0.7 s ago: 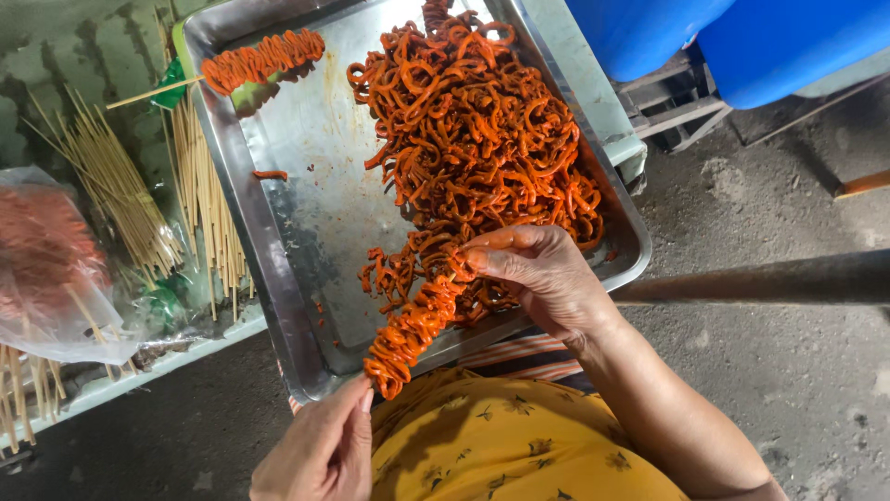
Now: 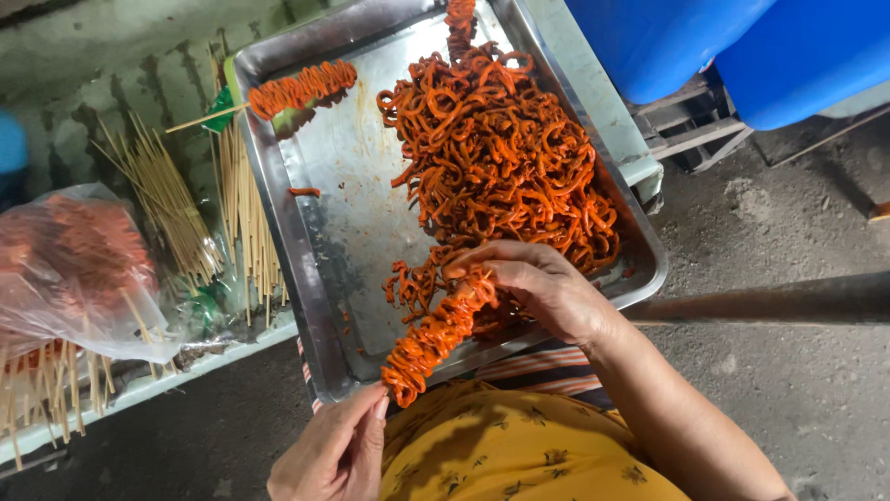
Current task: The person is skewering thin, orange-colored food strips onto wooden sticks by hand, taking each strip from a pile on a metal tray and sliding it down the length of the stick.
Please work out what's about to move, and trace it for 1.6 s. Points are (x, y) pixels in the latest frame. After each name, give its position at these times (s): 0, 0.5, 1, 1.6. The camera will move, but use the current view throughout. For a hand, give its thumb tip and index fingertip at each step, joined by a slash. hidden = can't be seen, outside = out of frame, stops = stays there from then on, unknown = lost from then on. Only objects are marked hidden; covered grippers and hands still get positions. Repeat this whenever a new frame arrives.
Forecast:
left hand: (379, 400)/(374, 382) (376, 394)/(371, 377) (375, 393)/(369, 374) (360, 388)/(357, 371)
right hand: (495, 274)/(460, 259) (507, 255)/(489, 243) (502, 256)/(490, 246) (485, 281)/(475, 268)

